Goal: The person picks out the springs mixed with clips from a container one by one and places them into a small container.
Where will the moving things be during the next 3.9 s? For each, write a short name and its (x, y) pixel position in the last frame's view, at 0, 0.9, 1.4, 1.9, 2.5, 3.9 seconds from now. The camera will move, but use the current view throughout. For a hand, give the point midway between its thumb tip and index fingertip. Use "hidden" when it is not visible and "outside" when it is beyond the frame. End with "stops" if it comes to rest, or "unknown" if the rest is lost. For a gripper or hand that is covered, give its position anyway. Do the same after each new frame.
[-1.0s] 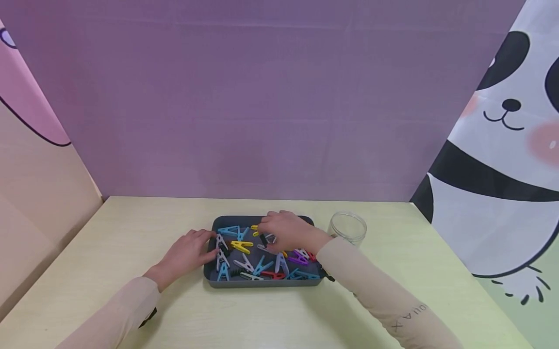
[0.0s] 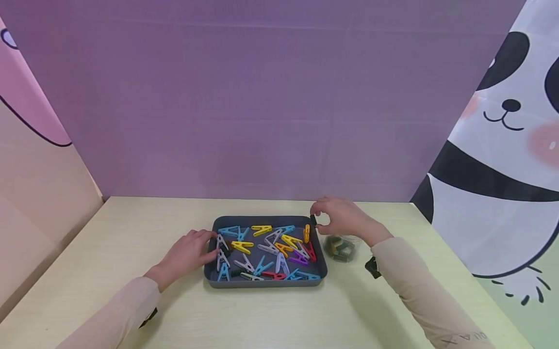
short black spring: (314, 220) (340, 223) (342, 223) hidden hidden hidden
right hand: (323, 220) (351, 221) (352, 222) (351, 222) (344, 218) (288, 249)

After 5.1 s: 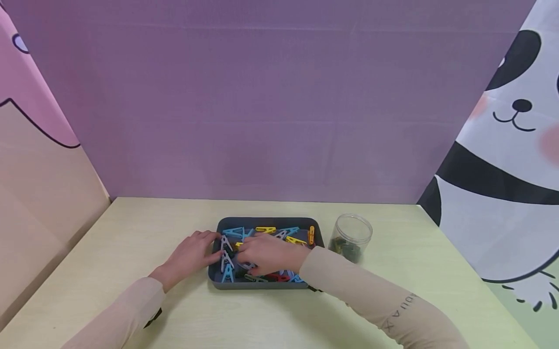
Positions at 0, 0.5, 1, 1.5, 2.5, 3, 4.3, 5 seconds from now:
dark green coil spring: (240, 273) (240, 272) (240, 272) (241, 271) (249, 260) (268, 254) (330, 221) (347, 226)

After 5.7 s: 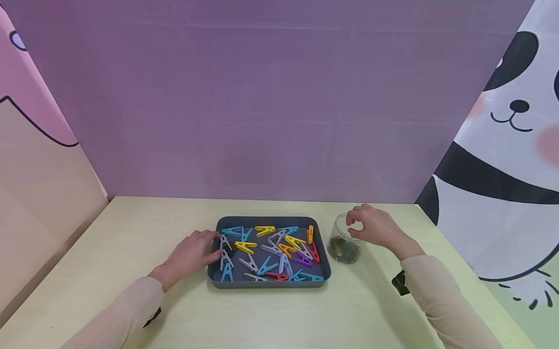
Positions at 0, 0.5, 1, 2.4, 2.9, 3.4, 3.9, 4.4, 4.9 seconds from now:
right hand: (358, 227) (356, 224) (342, 219) (277, 238) (261, 238) (252, 242) (248, 244) stops

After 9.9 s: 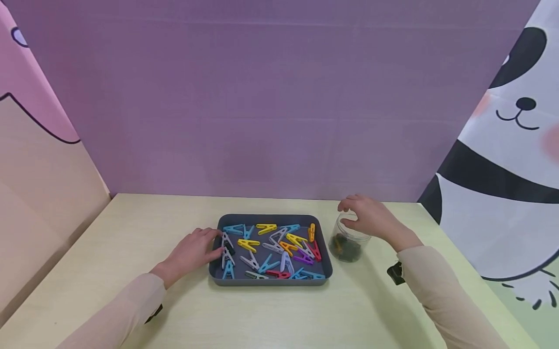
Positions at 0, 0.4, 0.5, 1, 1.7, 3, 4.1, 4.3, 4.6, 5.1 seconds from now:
small black spring: (231, 249) (231, 249) (231, 249) (231, 249) (231, 249) (231, 249) (232, 248) (233, 247) (237, 240) (250, 234)
right hand: (348, 216) (328, 220) (323, 222) (297, 233) (268, 241) (244, 245) (244, 245) (245, 243) (248, 239) (261, 235)

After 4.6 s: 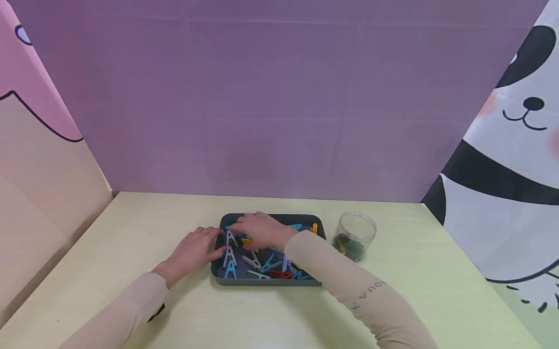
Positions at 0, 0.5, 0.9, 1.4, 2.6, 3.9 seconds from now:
small black spring: (239, 239) (253, 233) (268, 232) (293, 229) (351, 215) hidden
right hand: (250, 238) (264, 234) (279, 233) (304, 230) (361, 215) unknown

